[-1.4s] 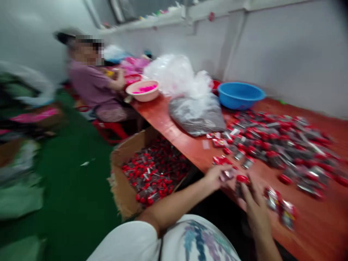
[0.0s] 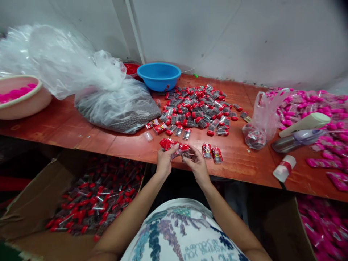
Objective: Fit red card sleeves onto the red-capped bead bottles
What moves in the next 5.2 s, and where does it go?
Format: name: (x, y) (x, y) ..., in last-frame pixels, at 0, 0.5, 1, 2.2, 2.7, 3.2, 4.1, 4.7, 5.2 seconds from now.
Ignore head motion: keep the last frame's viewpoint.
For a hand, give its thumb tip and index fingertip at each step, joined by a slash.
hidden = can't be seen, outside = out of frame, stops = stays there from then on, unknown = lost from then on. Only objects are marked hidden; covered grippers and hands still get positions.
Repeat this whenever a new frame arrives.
stack of red card sleeves: (173, 151) (172, 146) (173, 144) (181, 149) (184, 153) (172, 152) (173, 153) (173, 144) (176, 144)
red-capped bead bottle: (186, 151) (184, 152) (186, 153) (191, 152) (228, 151) stops
red-capped bead bottle: (186, 134) (186, 134) (186, 134) (186, 134) (186, 134) (186, 134) (186, 150) (187, 154) (190, 154)
left hand: (179, 145)/(175, 145) (178, 145)/(175, 143) (185, 149)/(180, 146) (192, 153)/(189, 148) (187, 152)/(184, 149) (177, 149)/(173, 145) (176, 145)/(174, 143) (184, 148)/(179, 141) (188, 150)/(184, 145)
right hand: (185, 159)/(188, 145) (185, 160)/(185, 147) (189, 159)/(188, 150) (192, 160)/(192, 150) (225, 152)/(227, 148) (185, 144)/(181, 139) (188, 156)/(186, 143) (188, 159)/(187, 150) (192, 159)/(192, 150)

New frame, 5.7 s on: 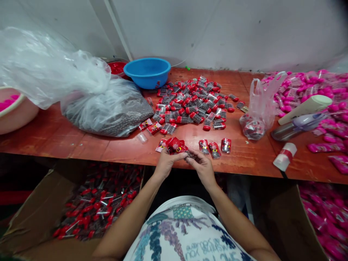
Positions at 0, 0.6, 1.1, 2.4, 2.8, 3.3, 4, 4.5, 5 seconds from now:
stack of red card sleeves: (173, 145) (173, 145) (182, 150) (173, 151) (172, 150) (172, 151) (172, 151) (170, 145) (170, 146)
red-capped bead bottle: (188, 153) (189, 153) (194, 151) hidden (217, 141) stops
red-capped bead bottle: (207, 125) (207, 125) (207, 125) (199, 130) (190, 139) (184, 149) (184, 149) (184, 151) (185, 153)
left hand: (186, 153)/(182, 148) (186, 150)/(181, 146) (188, 151)/(186, 147) (175, 144)/(172, 143) (172, 143)/(171, 143) (173, 143)/(171, 143) (173, 143)/(171, 142) (179, 145)/(174, 143) (183, 151)/(178, 145)
right hand: (189, 159)/(188, 149) (191, 161)/(188, 149) (200, 154)/(199, 146) (198, 132)/(195, 131) (190, 137)/(186, 135) (187, 147)/(184, 140) (187, 148)/(185, 141) (186, 150)/(185, 145) (187, 151)/(186, 148)

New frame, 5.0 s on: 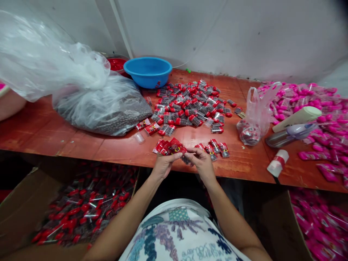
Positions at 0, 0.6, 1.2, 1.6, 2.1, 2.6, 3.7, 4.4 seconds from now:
stack of red card sleeves: (170, 148) (171, 148) (178, 153) (183, 157) (177, 150) (177, 152) (178, 154) (177, 148)
red-capped bead bottle: (185, 156) (185, 156) (186, 155) (207, 148) (213, 151) stops
red-capped bead bottle: (217, 130) (217, 130) (217, 130) (217, 130) (217, 130) (216, 127) (191, 154) (194, 157)
left hand: (183, 154)/(178, 148) (185, 154)/(180, 150) (188, 156)/(185, 151) (189, 157)/(187, 152) (188, 150)/(183, 146) (181, 148)/(179, 146) (180, 146)/(178, 146) (190, 154)/(186, 149)
right hand: (187, 154)/(186, 151) (186, 162)/(184, 150) (189, 162)/(189, 152) (209, 152)/(209, 147) (189, 153)/(186, 146) (213, 128)/(216, 126) (190, 160)/(191, 147) (189, 162)/(193, 152)

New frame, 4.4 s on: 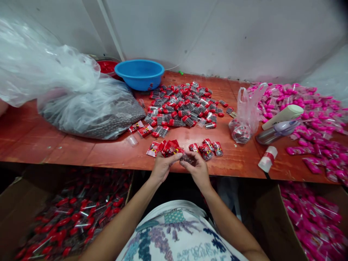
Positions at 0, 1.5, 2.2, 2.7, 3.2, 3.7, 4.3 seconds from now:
stack of red card sleeves: (169, 149) (176, 149) (179, 151) (178, 150) (180, 152) (178, 153) (166, 153)
red-capped bead bottle: (187, 157) (190, 156) (194, 155) (192, 155) (190, 154) (205, 147) hidden
left hand: (182, 154)/(178, 150) (187, 153)/(184, 149) (190, 156)/(187, 151) (191, 159)/(186, 151) (193, 160)/(191, 154) (185, 152)/(180, 148) (169, 149)/(166, 148)
right hand: (182, 162)/(185, 153) (185, 165)/(189, 151) (188, 165)/(193, 150) (188, 165)/(192, 152) (191, 163)/(190, 152) (204, 150)/(204, 142) (187, 125)/(188, 119)

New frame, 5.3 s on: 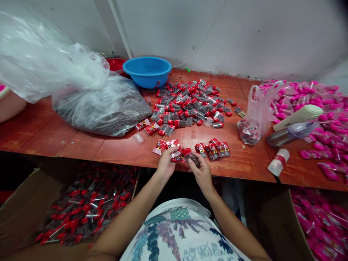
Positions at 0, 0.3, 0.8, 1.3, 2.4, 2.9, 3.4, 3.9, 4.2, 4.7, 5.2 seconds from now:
stack of red card sleeves: (174, 151) (176, 151) (175, 156) (172, 154) (182, 154) (179, 155) (179, 153) (179, 155) (178, 152) stops
red-capped bead bottle: (191, 157) (198, 153) (195, 152) (198, 150) (205, 150) (196, 157) (197, 158) (197, 157) (194, 158) (194, 157) (191, 153)
left hand: (180, 147)/(178, 147) (185, 150)/(180, 148) (178, 148)/(178, 148) (174, 148)/(176, 146) (183, 150)/(181, 148) (181, 147)/(179, 148) (183, 150)/(179, 148) (185, 150)/(182, 148) (186, 150)/(181, 148) (192, 157)/(185, 146) (193, 157)/(188, 152)
right hand: (189, 161)/(190, 155) (192, 159)/(196, 153) (186, 156)/(190, 151) (188, 150)/(192, 146) (199, 152)/(201, 147) (195, 159)/(195, 149) (197, 158)/(197, 149) (196, 160)/(196, 149) (195, 159)/(195, 151) (193, 162)/(194, 156) (194, 161)/(196, 149)

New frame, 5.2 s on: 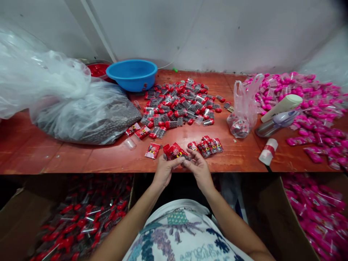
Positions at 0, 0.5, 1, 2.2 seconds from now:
stack of red card sleeves: (170, 152) (170, 152) (184, 151) (188, 173)
red-capped bead bottle: (217, 145) (217, 145) (208, 145) hidden
red-capped bead bottle: (181, 154) (183, 152) (194, 151) hidden
left hand: (184, 158)/(179, 153) (183, 155)/(179, 149) (191, 153)/(187, 144) (196, 173)/(194, 172)
right hand: (185, 161)/(187, 149) (187, 158)/(185, 149) (199, 153)/(205, 135) (200, 131)/(202, 119)

